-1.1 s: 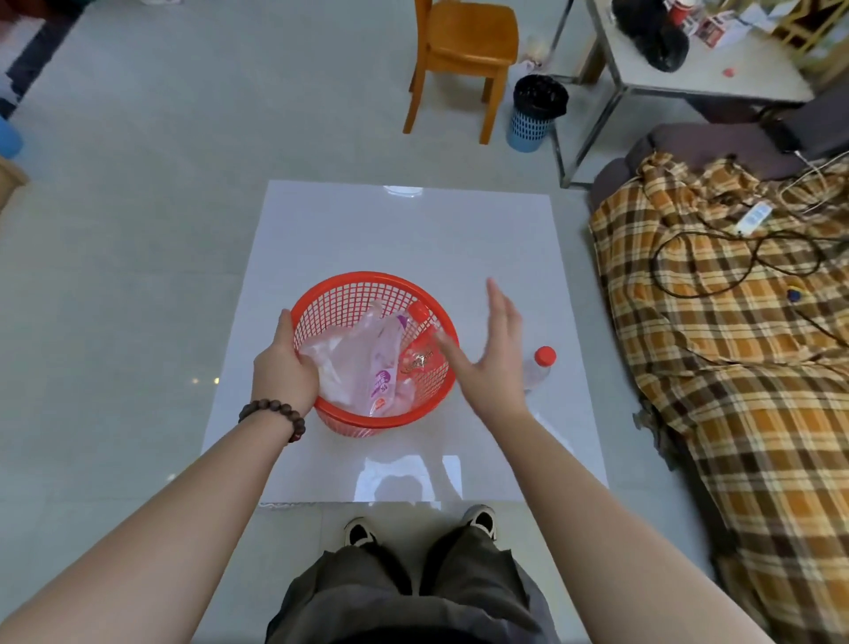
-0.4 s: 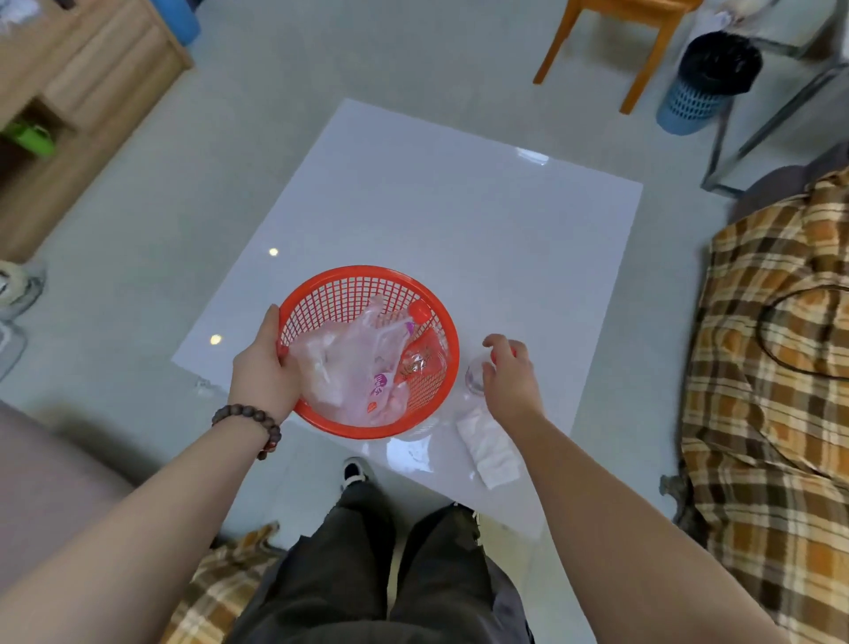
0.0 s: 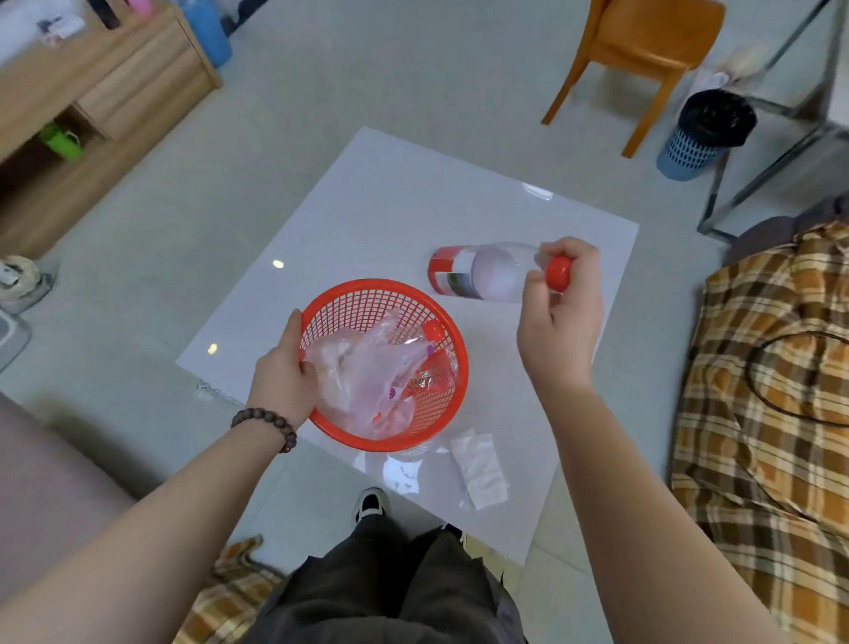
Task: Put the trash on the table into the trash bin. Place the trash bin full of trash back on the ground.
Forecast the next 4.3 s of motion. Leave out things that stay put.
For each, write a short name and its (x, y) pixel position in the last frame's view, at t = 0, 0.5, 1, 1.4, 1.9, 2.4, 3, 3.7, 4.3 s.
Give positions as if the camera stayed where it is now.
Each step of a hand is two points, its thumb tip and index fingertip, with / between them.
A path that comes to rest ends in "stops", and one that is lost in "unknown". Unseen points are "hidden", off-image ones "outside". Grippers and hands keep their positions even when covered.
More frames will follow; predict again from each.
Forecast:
red plastic mesh trash basket: (382, 364) (407, 354) (394, 357) (383, 362) (389, 371) (400, 358) (418, 334) (519, 397) (796, 520)
clear water bottle with red cap and label: (494, 272) (409, 308) (402, 310) (393, 324) (401, 332) (408, 314) (428, 279) (547, 354) outside
white paper tissue: (479, 469) (479, 469) (479, 469) (479, 469) (466, 450) (457, 311) (372, 344) (472, 408) (834, 577)
left hand: (297, 358)/(295, 307) (325, 336)/(329, 278) (311, 339)/(310, 292) (311, 360)/(310, 313) (318, 365)/(319, 320) (323, 344)/(323, 295) (346, 302)/(341, 257) (449, 347)/(462, 304) (690, 456)/(711, 405)
right hand: (543, 277)/(546, 248) (471, 278)/(477, 262) (458, 296)/(515, 242) (474, 467)/(485, 432) (482, 468)/(474, 445) (466, 321)/(466, 303) (385, 344)/(421, 280) (607, 433)/(624, 407) outside

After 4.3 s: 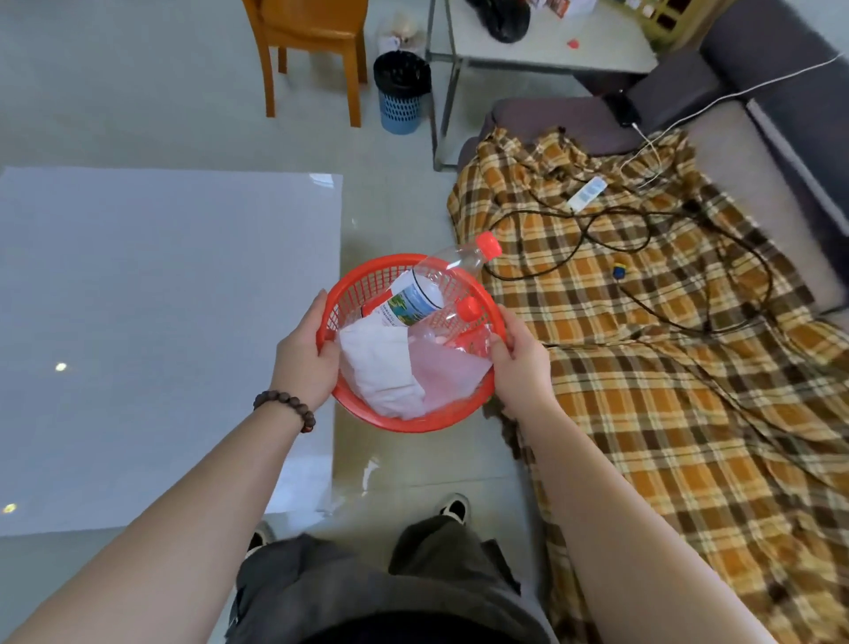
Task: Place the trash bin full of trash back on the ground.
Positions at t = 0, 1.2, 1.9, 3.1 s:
red plastic mesh trash basket: (413, 343) (448, 131) (443, 11) (398, 75)
clear water bottle with red cap and label: (419, 293) (449, 100) outside (398, 65)
white paper tissue: (379, 365) (440, 96) outside (386, 45)
left hand: (327, 335)/(323, 286) (390, 130)/(383, 101) outside (368, 70)/(363, 65)
right hand: (495, 334)/(490, 305) (504, 118)/(502, 104) (487, 8)/outside (425, 73)/(424, 69)

